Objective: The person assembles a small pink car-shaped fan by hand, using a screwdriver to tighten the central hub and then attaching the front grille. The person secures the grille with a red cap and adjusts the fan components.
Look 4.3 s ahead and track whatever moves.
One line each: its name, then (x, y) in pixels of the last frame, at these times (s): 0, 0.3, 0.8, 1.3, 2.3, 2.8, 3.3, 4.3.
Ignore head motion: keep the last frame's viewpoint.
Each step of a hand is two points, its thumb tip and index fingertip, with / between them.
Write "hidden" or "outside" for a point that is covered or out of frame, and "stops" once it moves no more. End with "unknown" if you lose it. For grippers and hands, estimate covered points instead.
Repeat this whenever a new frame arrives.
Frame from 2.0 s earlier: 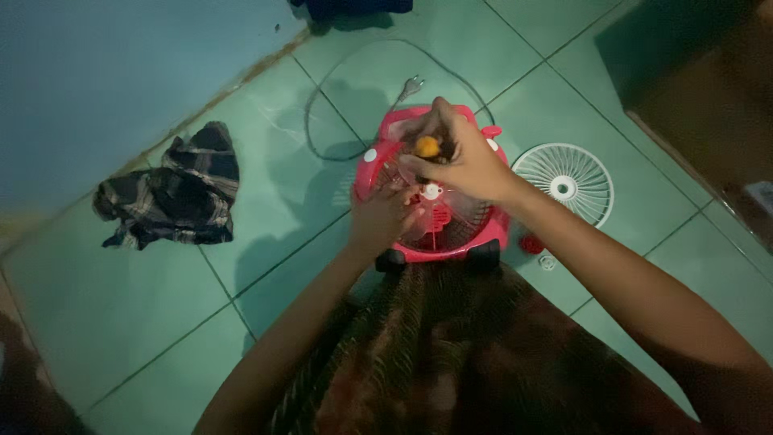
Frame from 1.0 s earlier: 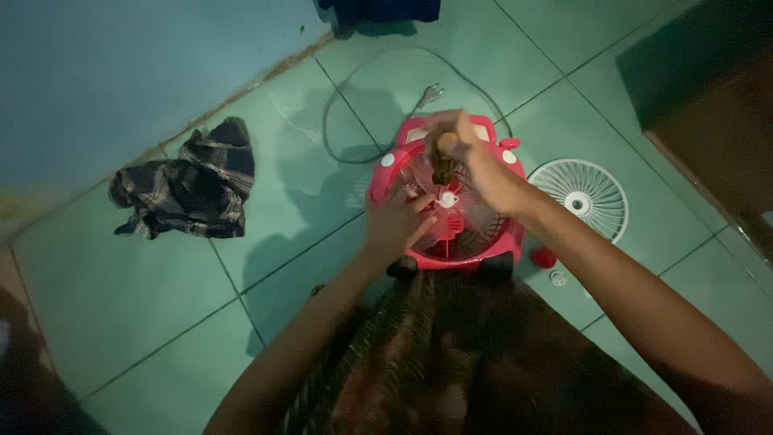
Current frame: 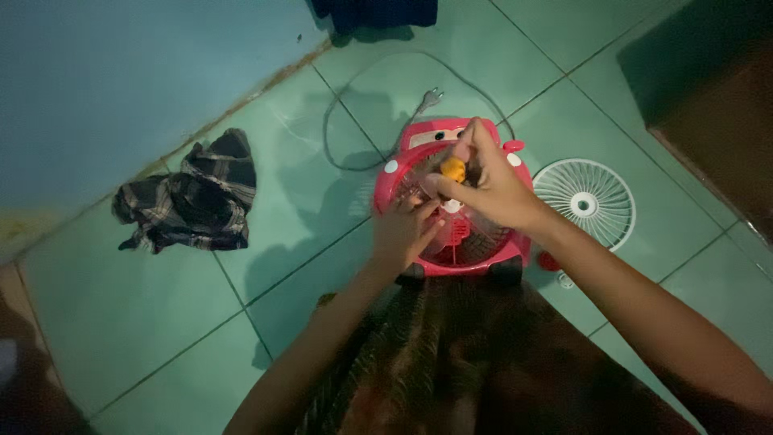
black screwdriver with orange end: (451, 178) (440, 176) (465, 170) (449, 162) (456, 171) (459, 173) (458, 168) (449, 166)
right hand: (435, 179)/(454, 158) (444, 162)/(430, 153) (452, 151)/(469, 140) (449, 150)/(435, 146) (461, 140)/(445, 149) (446, 171)/(468, 153) (461, 147)/(445, 150) (445, 172)/(435, 150)

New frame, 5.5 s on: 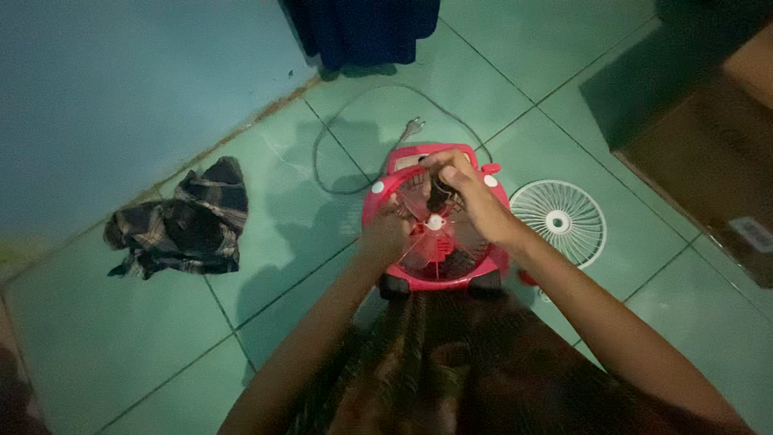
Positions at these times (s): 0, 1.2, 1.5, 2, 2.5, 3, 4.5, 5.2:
black screwdriver with orange end: (440, 190) (430, 189) (453, 184) (441, 187) (432, 199) (427, 194) (454, 193) (467, 187)
left hand: (407, 231)/(409, 231) (426, 227)/(421, 213) (406, 231)/(404, 229) (412, 229)/(407, 223) (405, 229)/(405, 224) (412, 232)/(405, 231) (426, 247)/(406, 192) (430, 250)/(375, 187)
right hand: (443, 168)/(426, 165) (427, 187)/(427, 176) (443, 170)/(453, 158) (426, 189)/(452, 175) (432, 183)/(419, 173) (423, 195)/(435, 181) (443, 208)/(462, 189) (466, 161)/(467, 166)

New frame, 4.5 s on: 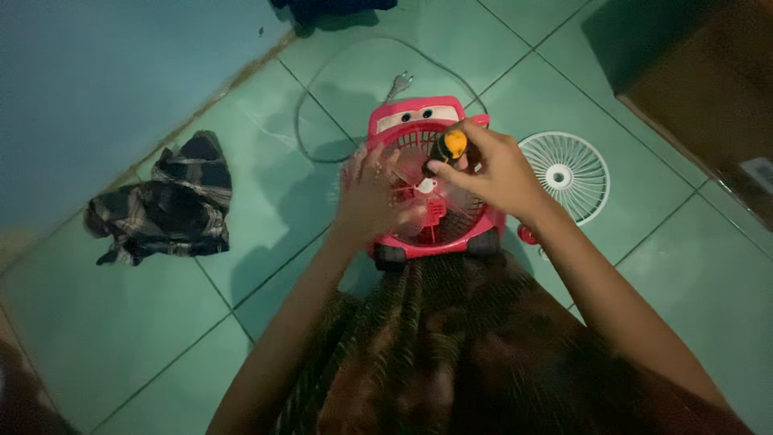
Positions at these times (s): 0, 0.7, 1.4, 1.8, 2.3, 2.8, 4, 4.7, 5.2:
black screwdriver with orange end: (444, 152) (443, 156) (463, 147) (462, 148) (427, 157) (457, 164) (451, 156) (498, 164) (622, 202)
left hand: (419, 212)/(395, 154) (424, 215)/(363, 150) (420, 215)/(366, 152) (420, 214)/(363, 152) (420, 214)/(367, 149) (417, 211)/(359, 148) (418, 210)/(362, 148) (418, 207)/(394, 156) (415, 208)/(393, 154)
right hand: (433, 170)/(453, 148) (456, 115)/(458, 121) (494, 92)/(498, 106) (491, 94)/(494, 106) (442, 133)/(431, 116) (429, 137)/(455, 126) (428, 120)/(469, 120) (478, 153)/(501, 151) (623, 180)/(618, 179)

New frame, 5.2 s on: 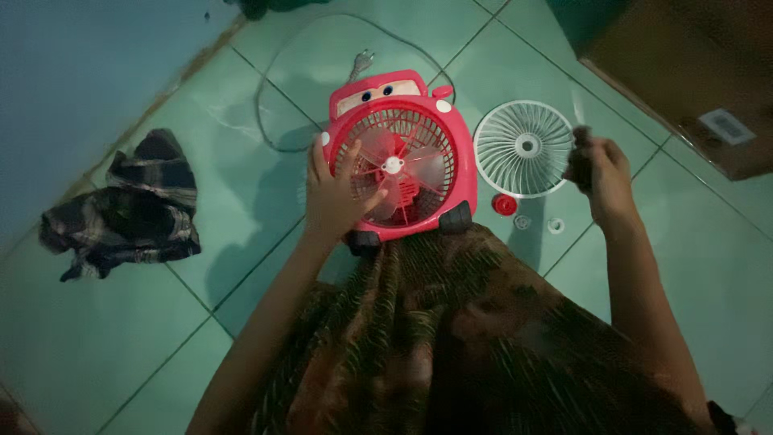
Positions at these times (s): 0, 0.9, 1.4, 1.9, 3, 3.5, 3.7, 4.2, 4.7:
black screwdriver with orange end: (581, 163) (604, 182) (584, 214) stops
round white fan grille: (527, 146) (527, 146) (527, 146) (542, 149) (405, 171) (390, 174) (394, 173) (388, 172) (390, 167)
left hand: (385, 193)/(355, 140) (386, 193)/(352, 140) (387, 198)/(342, 141) (389, 199)/(336, 132) (354, 170)/(349, 158) (341, 162)/(344, 161) (342, 164)/(326, 142) (355, 174)/(332, 141) (358, 177)/(340, 147)
right hand: (587, 144)/(582, 144) (575, 201)/(612, 175) (525, 220)/(535, 146) (524, 210)/(541, 148) (437, 240)/(417, 163) (418, 243)/(399, 172) (413, 242)/(397, 172) (415, 236)/(394, 171) (420, 222)/(408, 173)

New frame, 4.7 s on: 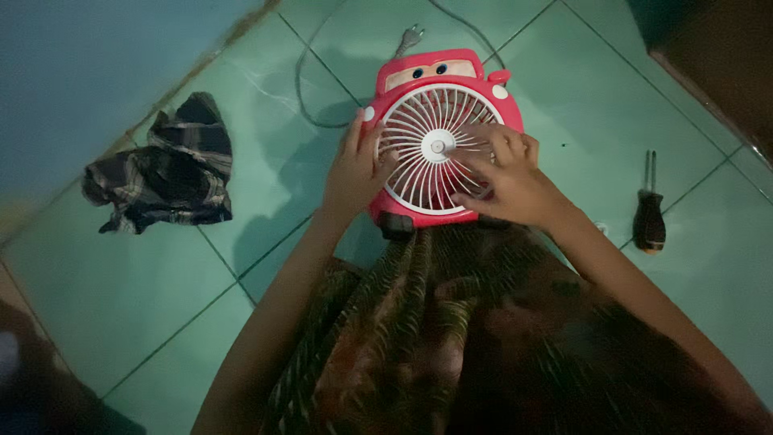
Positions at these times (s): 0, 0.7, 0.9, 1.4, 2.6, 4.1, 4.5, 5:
round white fan grille: (438, 146) (439, 149) (438, 150) (437, 149) (484, 111) (500, 108) (493, 111) (489, 112)
left hand: (395, 157)/(379, 124) (373, 146)/(367, 115) (372, 147)/(366, 117) (406, 169)/(399, 131) (370, 156)/(374, 138) (406, 178)/(380, 141) (393, 165)/(384, 130) (374, 176)/(373, 148)
right hand: (457, 208)/(451, 156) (459, 217)/(448, 146) (455, 216)/(446, 141) (474, 165)/(479, 126) (551, 147)/(546, 138) (544, 161)/(543, 154) (541, 163)/(539, 154) (538, 165)/(535, 156)

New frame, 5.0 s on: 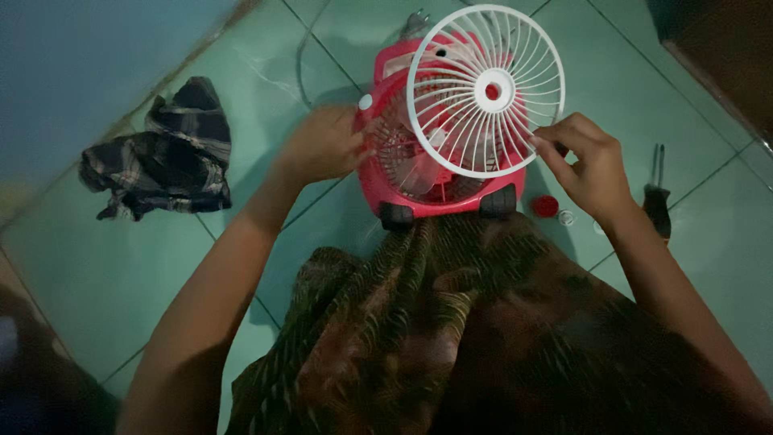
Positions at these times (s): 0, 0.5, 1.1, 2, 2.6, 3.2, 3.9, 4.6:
round white fan grille: (489, 91) (491, 93) (490, 93) (470, 118) (438, 132) (430, 128) stops
small white plastic ring nut: (599, 227) (599, 227) (599, 227) (599, 227) (599, 227) (599, 227) (600, 212) (458, 116)
left hand: (370, 156)/(370, 127) (357, 175)/(370, 144) (365, 184)/(378, 159) (368, 164)/(352, 122) (410, 151)/(394, 138) (435, 153)/(429, 118) (436, 155)/(418, 104) (438, 154)/(418, 117)
right hand: (537, 145)/(533, 136) (536, 143)/(535, 138) (534, 144)/(534, 137) (523, 156)/(518, 147) (488, 167)/(488, 157) (596, 199)/(612, 180) (596, 212)/(606, 197) (475, 118)/(480, 109)

